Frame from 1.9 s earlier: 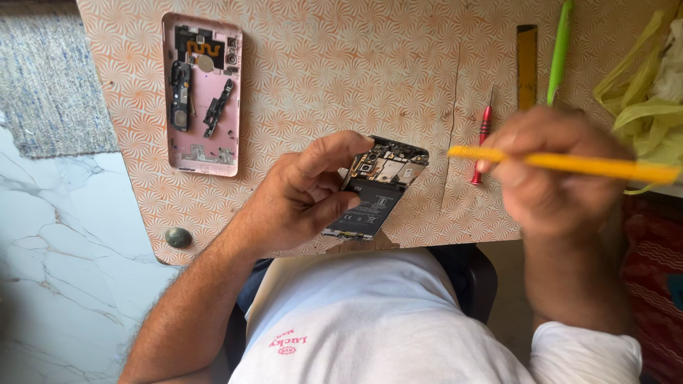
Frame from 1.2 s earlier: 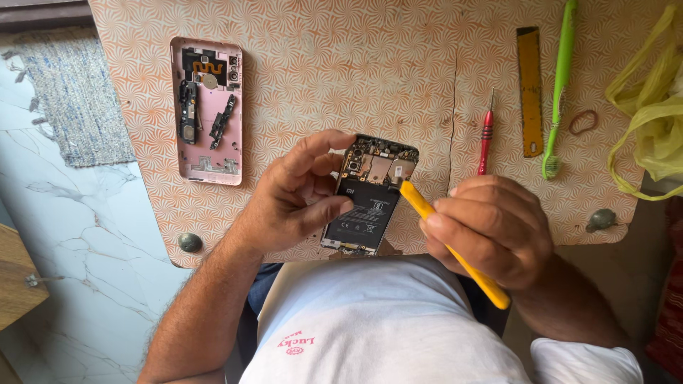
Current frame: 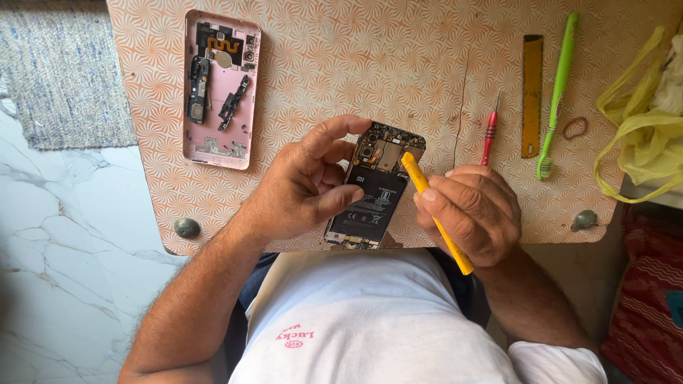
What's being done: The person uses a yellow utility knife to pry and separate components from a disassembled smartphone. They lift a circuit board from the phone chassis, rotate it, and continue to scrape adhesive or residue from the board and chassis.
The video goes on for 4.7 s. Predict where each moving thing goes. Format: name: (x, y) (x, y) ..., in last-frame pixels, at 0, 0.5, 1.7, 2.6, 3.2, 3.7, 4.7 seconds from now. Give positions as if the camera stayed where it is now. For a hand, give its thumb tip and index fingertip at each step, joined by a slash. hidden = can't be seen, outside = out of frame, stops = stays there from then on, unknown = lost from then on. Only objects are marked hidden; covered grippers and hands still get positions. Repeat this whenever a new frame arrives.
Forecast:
yellow utility knife: (438, 213) (434, 211) (429, 208) (432, 207) (513, 184) (467, 163) (485, 158)
phone circuit board: (387, 153) (387, 154) (384, 153) (384, 153) (390, 158) (393, 158) (399, 162)
right hand: (414, 194)/(429, 196) (413, 189)/(425, 194) (409, 194)/(416, 193) (412, 189)/(419, 191) (501, 185)/(509, 162) (423, 165)/(449, 153) (439, 169)/(468, 154)

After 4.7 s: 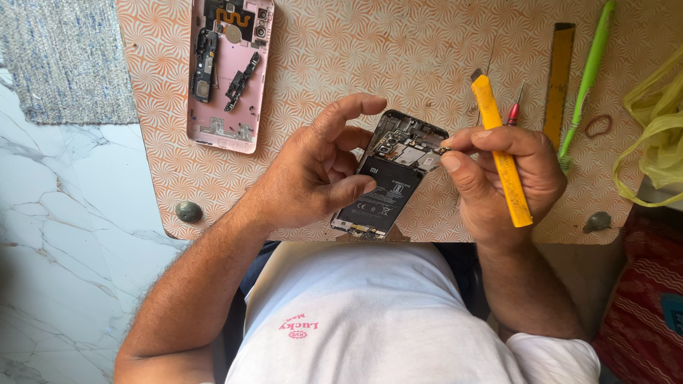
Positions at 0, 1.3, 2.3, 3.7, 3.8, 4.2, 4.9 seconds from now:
yellow utility knife: (502, 149) (643, 140) (603, 134) (510, 132) (501, 132) (494, 143) (519, 146)
phone circuit board: (410, 150) (542, 114) (502, 111) (454, 89) stops
left hand: (370, 184)/(379, 99) (371, 181)/(383, 107) (372, 178)/(382, 117) (375, 191)/(384, 131) (375, 190)/(384, 130) (376, 192)/(387, 134) (369, 184)/(379, 123)
right hand: (451, 159)/(484, 145) (590, 137)/(639, 132) (545, 127)/(587, 124) (433, 155)/(489, 122) (428, 151)/(480, 123) (445, 135)/(472, 133) (454, 153)/(496, 139)

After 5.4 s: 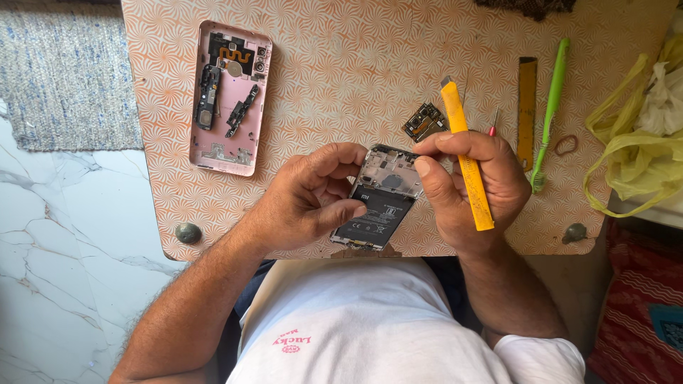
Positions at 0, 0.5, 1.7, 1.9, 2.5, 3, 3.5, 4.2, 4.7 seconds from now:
yellow utility knife: (466, 154) (471, 150) (472, 151) (474, 150) (467, 142) (543, 138) (480, 139) (500, 170) (487, 163)
smartphone chassis with black battery: (379, 198) (382, 199) (383, 200) (385, 199) (381, 198) (374, 186) (373, 184) (382, 183) (387, 185)
phone circuit board: (426, 125) (426, 125) (426, 125) (426, 125) (426, 125) (426, 125) (433, 133) (419, 187) (405, 174)
left hand: (361, 208)/(369, 159) (360, 206)/(369, 155) (357, 205)/(364, 153) (358, 204)/(367, 153) (361, 207)/(370, 158) (351, 195)/(351, 142) (350, 194)/(349, 140) (357, 195)/(362, 150) (363, 197)/(369, 150)
right hand: (423, 162)/(446, 144) (441, 156)/(448, 146) (448, 161)/(450, 146) (449, 158)/(453, 145) (427, 156)/(444, 141) (501, 130)/(514, 122) (427, 163)/(459, 131) (436, 193)/(473, 180) (420, 187)/(458, 171)

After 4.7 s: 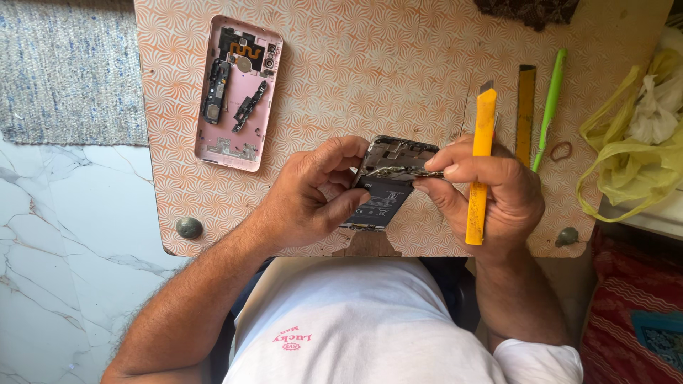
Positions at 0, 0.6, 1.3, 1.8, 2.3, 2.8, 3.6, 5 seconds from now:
yellow utility knife: (480, 164) (490, 162) (496, 270) (497, 274) (531, 223) (522, 162) (511, 164) (549, 136)
phone circuit board: (406, 173) (407, 166) (422, 210) (423, 212) (433, 201) (451, 170) (431, 173) (477, 141)
left hand: (363, 196)/(370, 150) (363, 195)/(369, 153) (361, 195)/(366, 146) (361, 194)/(366, 147) (361, 193)/(366, 147) (357, 197)/(364, 138) (362, 196)/(381, 175) (358, 193)/(363, 117)
right hand: (417, 187)/(454, 172) (418, 184)/(462, 168) (435, 241)/(444, 263) (430, 231)/(447, 266) (454, 224)/(484, 232) (460, 191)/(505, 166) (450, 190)/(492, 165) (486, 158)/(536, 136)

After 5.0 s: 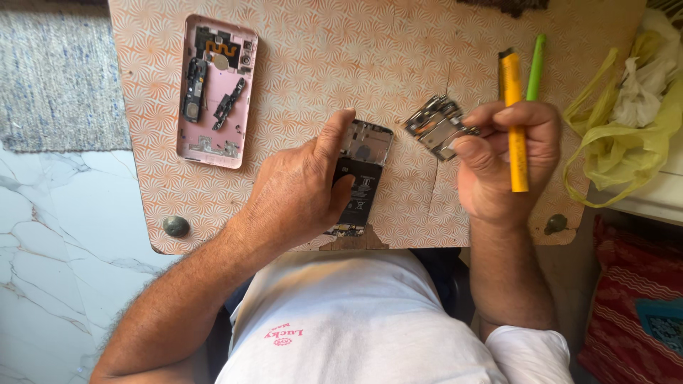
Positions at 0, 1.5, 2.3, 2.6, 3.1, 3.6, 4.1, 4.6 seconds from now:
yellow utility knife: (515, 122) (519, 130) (512, 139) (510, 138) stops
smartphone chassis with black battery: (360, 178) (347, 149) stops
phone circuit board: (440, 128) (356, 174) (361, 179) (361, 179) (361, 179) (360, 176) stops
left hand: (343, 184)/(343, 112) (327, 218)/(363, 155) (312, 201)/(368, 172) (312, 200)/(368, 174) (312, 198)/(366, 172) (312, 195)/(366, 167) stops
right hand: (459, 145)/(504, 122) (484, 169)/(509, 128) (461, 176)/(499, 137) (459, 177)/(497, 136) (460, 175)/(495, 136) (458, 174)/(494, 134) stops

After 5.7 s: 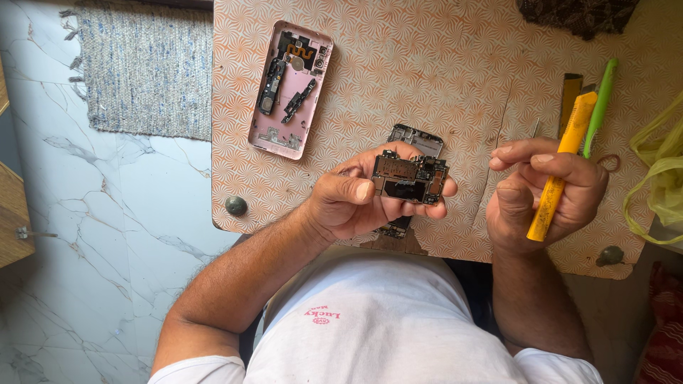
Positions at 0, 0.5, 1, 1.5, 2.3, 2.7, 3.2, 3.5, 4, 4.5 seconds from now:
yellow utility knife: (562, 165) (564, 166) (564, 163) (563, 164) (532, 227) (537, 215) (560, 189) (577, 182) (588, 187) (468, 212)
phone circuit board: (410, 177) (410, 174) (406, 168) (412, 178) (411, 170) (401, 160) (405, 166) (400, 163) (326, 140) (332, 147)
left hand: (365, 186)/(415, 167) (363, 183)/(416, 160) (354, 173)/(417, 159) (368, 192)/(416, 164) (364, 184)/(414, 156) (359, 180)/(407, 147) (361, 195)/(409, 150) (356, 197)/(409, 146) (287, 187)/(339, 116) (290, 193)/(345, 128)
right hand: (508, 195)/(547, 162) (510, 191)/(549, 162) (506, 187)/(547, 160) (508, 188)/(548, 160) (581, 245)/(520, 211) (579, 238)/(541, 197) (570, 213)/(572, 171) (579, 208)/(592, 168) (567, 201)/(604, 174) (443, 207)/(448, 201)

